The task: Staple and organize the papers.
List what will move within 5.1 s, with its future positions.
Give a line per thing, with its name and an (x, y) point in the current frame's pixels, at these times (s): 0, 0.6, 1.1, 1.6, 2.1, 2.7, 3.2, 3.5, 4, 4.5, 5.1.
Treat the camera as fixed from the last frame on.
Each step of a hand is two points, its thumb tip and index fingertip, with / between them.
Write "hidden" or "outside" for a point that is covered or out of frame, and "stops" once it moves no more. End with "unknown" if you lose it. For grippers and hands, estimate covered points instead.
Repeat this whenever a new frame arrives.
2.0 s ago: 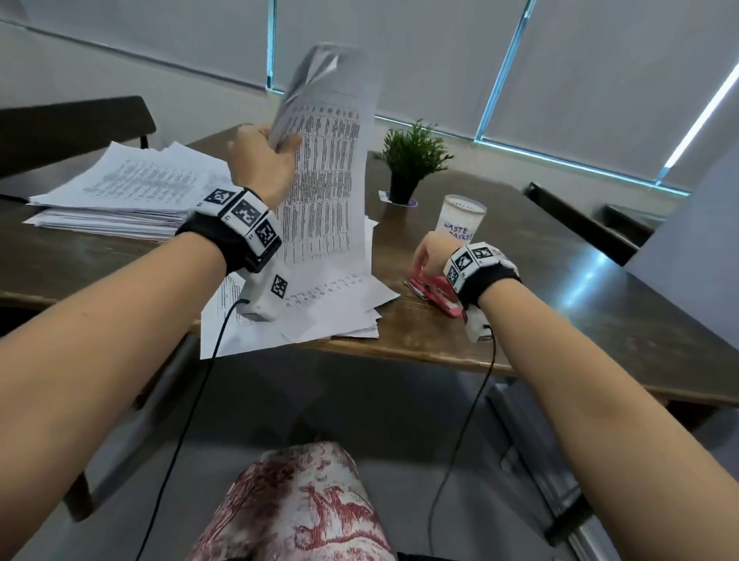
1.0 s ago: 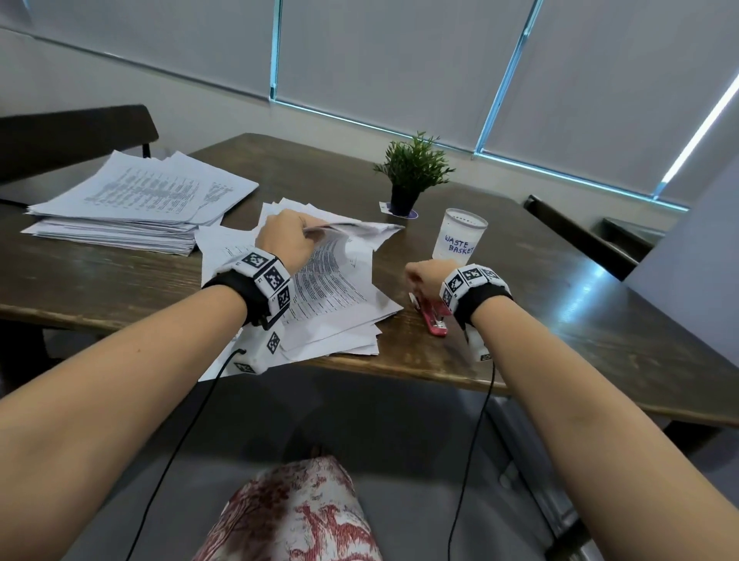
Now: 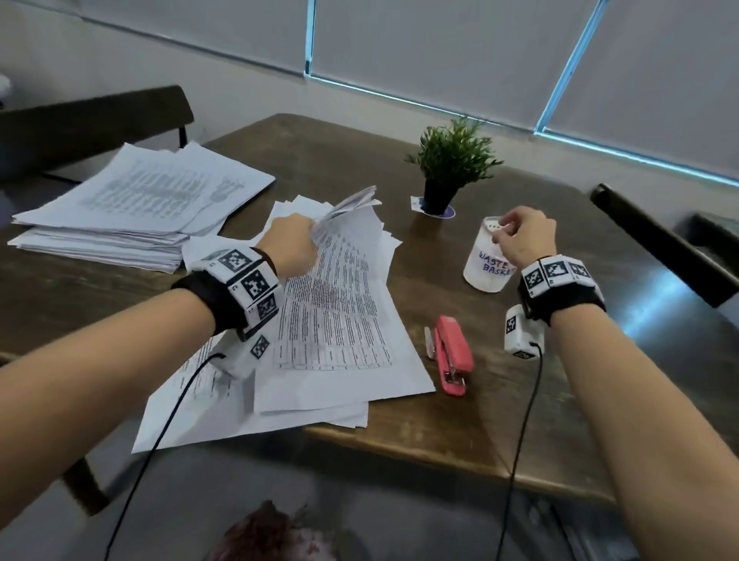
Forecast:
red stapler: (451, 354) (451, 354) (451, 354) (451, 354) (451, 354) (451, 354) (446, 354) (461, 323) (404, 160) (383, 188) (437, 138)
set of printed sheets: (335, 305) (349, 290) (369, 204) (329, 159) (331, 188) (327, 186) (322, 293) (319, 320) (315, 330) (315, 320) (307, 276)
left hand: (307, 240)/(310, 249) (324, 230)/(325, 234) (339, 158)/(336, 152) (327, 67)/(318, 49) (313, 130)/(298, 113) (297, 191)/(283, 196) (296, 263)/(272, 268) (295, 290)/(264, 288) (301, 303)/(268, 292) (302, 292)/(270, 292) (327, 167)/(325, 182)
right hand: (498, 233)/(494, 229) (518, 215)/(510, 215) (396, 213)/(408, 223) (375, 152)/(394, 144) (362, 189)/(378, 175) (348, 216)/(372, 215) (436, 314)/(468, 335) (450, 324)/(477, 333) (378, 190)/(388, 169) (363, 214)/(374, 199) (403, 149)/(410, 152)

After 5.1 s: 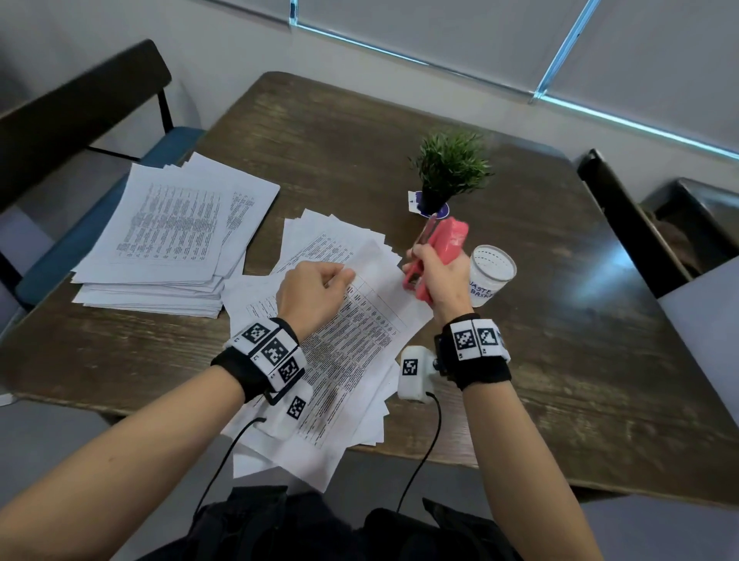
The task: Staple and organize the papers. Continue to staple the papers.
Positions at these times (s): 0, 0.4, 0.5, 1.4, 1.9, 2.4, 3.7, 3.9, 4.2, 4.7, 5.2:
red stapler: (440, 251) (415, 248) (415, 248) (416, 247) (406, 261) (426, 323) (425, 342) stops
set of printed sheets: (341, 359) (341, 366) (339, 367) (338, 374) (331, 385) (298, 353) (235, 244) (199, 223) (184, 223) (197, 227) (187, 236)
left hand: (350, 266)/(347, 270) (363, 280)/(363, 282) (363, 282)/(363, 286) (370, 290)/(369, 297) (365, 305)/(365, 305) (282, 266)/(288, 275) (199, 285)/(192, 282) (155, 259)/(148, 254) (128, 245)/(111, 243) (152, 221)/(144, 219) (147, 227)/(138, 224)
right hand: (411, 249)/(417, 249) (382, 263)/(396, 251) (383, 266)/(398, 254) (421, 207)/(406, 231) (411, 216)/(389, 248) (416, 309)/(426, 319) (284, 253)/(287, 255) (250, 240)/(254, 244) (221, 241)/(239, 246) (240, 226)/(243, 225) (242, 231)/(246, 229)

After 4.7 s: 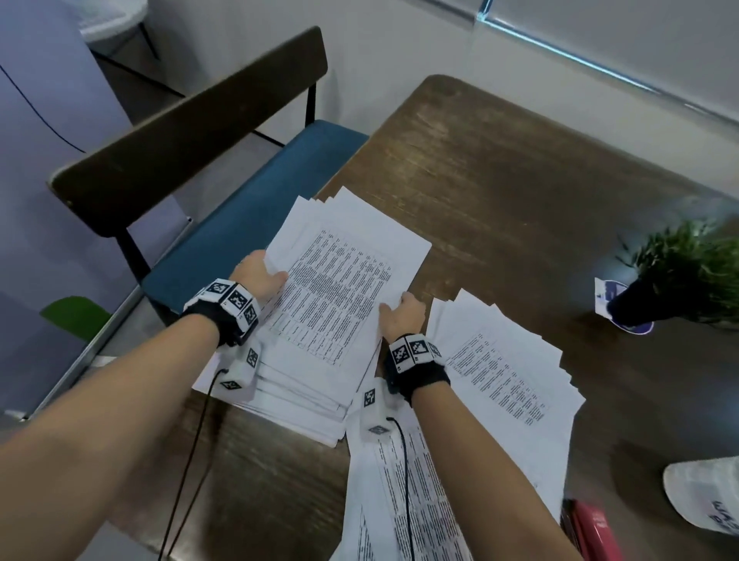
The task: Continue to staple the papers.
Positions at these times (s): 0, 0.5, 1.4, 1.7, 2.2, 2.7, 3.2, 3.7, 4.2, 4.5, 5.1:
red stapler: (593, 536) (593, 536) (593, 536) (593, 536) (593, 536) (606, 492) (509, 487) (491, 469) (484, 464) (488, 462) (487, 450)
set of printed sheets: (331, 295) (319, 309) (305, 304) stops
set of printed sheets: (410, 492) (410, 492) (420, 494) (425, 500) (445, 507) (461, 537) outside outside outside outside outside
left hand: (284, 273)/(275, 265) (278, 283)/(269, 276) (382, 470)/(369, 409) (375, 449)/(375, 408) (409, 439)/(391, 394) (445, 424)/(431, 404) (466, 503)/(464, 442) (469, 521)/(465, 439) stops
right hand: (380, 301)/(386, 306) (385, 317)/(387, 309) (445, 494)/(495, 457) (462, 502)/(486, 464) (569, 512)/(591, 480) (609, 516)/(630, 497) (509, 502)/(524, 487) (492, 480)/(504, 472) (485, 474)/(501, 473) (487, 472)/(505, 463) (483, 455)/(500, 451)

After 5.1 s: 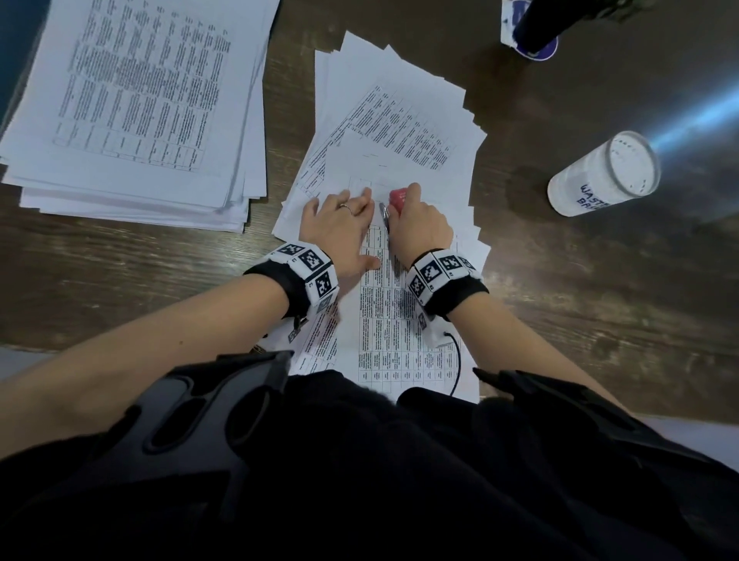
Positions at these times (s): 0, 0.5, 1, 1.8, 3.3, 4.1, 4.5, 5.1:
red stapler: (398, 204) (395, 197) (392, 193) (401, 204) (449, 281) stops
set of printed sheets: (390, 312) (389, 307) (391, 301) (393, 299) (413, 315) stops
left hand: (384, 260)/(372, 196) (384, 260)/(370, 193) (385, 260)/(371, 193) (382, 260)/(370, 197) (503, 227)/(499, 228) (666, 183)/(665, 178) (655, 164)/(659, 168) (502, 178)/(503, 168)
right hand: (392, 203)/(409, 198) (389, 197)/(406, 195) (387, 189)/(404, 185) (407, 170)/(411, 186) (515, 277)/(527, 262) (520, 303)/(532, 270) (519, 303)/(532, 270) (504, 278)/(496, 269)

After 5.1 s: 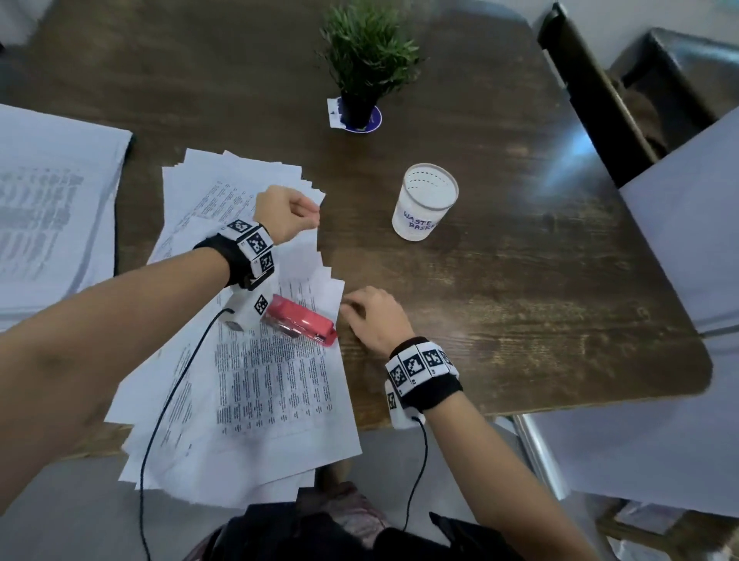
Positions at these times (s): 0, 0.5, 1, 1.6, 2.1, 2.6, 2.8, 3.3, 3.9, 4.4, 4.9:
red stapler: (300, 320) (292, 308) (306, 304) (308, 307) (302, 321) (301, 332) (289, 329) (261, 325) (257, 316) (249, 303) (267, 328)
set of printed sheets: (271, 364) (271, 362) (274, 357) (262, 357) (287, 372) (319, 384) (320, 382) (324, 375) (325, 368) (322, 369) (322, 378)
left hand: (316, 222)/(316, 215) (240, 302)/(224, 258) (225, 279)/(209, 265) (219, 263)/(192, 235) (208, 350)/(201, 306) (226, 361)/(229, 330) (238, 366)/(230, 340) (243, 371)/(225, 356) (246, 372)/(225, 351) (247, 373)/(222, 357) (246, 336)/(238, 323)
right hand: (341, 305)/(342, 299) (292, 315)/(305, 301) (306, 311)/(321, 299) (303, 314)/(321, 304) (296, 329)/(314, 319) (289, 337)/(308, 324) (276, 335)/(295, 324) (248, 332)/(264, 314) (239, 324)/(261, 312) (231, 308)/(255, 298) (262, 309)/(270, 324)

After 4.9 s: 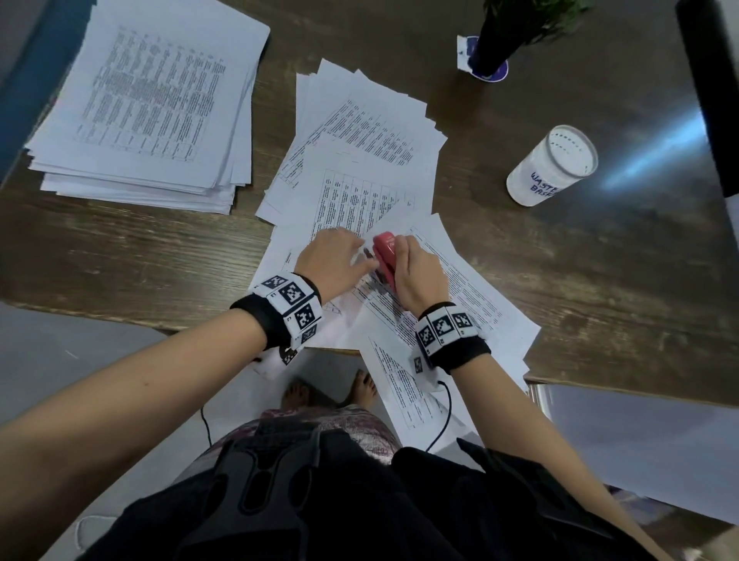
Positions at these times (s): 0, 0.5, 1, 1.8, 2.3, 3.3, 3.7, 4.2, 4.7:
red stapler: (386, 257) (402, 258) (446, 267) (456, 265) (510, 233) (537, 247) stops
set of printed sheets: (430, 315) (427, 321) (427, 321) (427, 321) (433, 312) (428, 278) (397, 249) (415, 164) (424, 146)
left hand: (378, 259)/(364, 246) (378, 259)/(377, 260) (516, 174)/(518, 178) (552, 152)/(556, 151) (423, 207)/(423, 201) (396, 266)/(375, 241) (361, 222)/(347, 189) (355, 154)/(332, 124) (367, 124)/(348, 102)
right hand: (400, 236)/(395, 253) (420, 243)/(424, 264) (502, 275)/(513, 276) (447, 270)/(459, 263) (510, 240)/(517, 226) (505, 329)/(561, 331) (460, 288)/(475, 272) (471, 197)/(490, 183) (494, 147)/(513, 137)

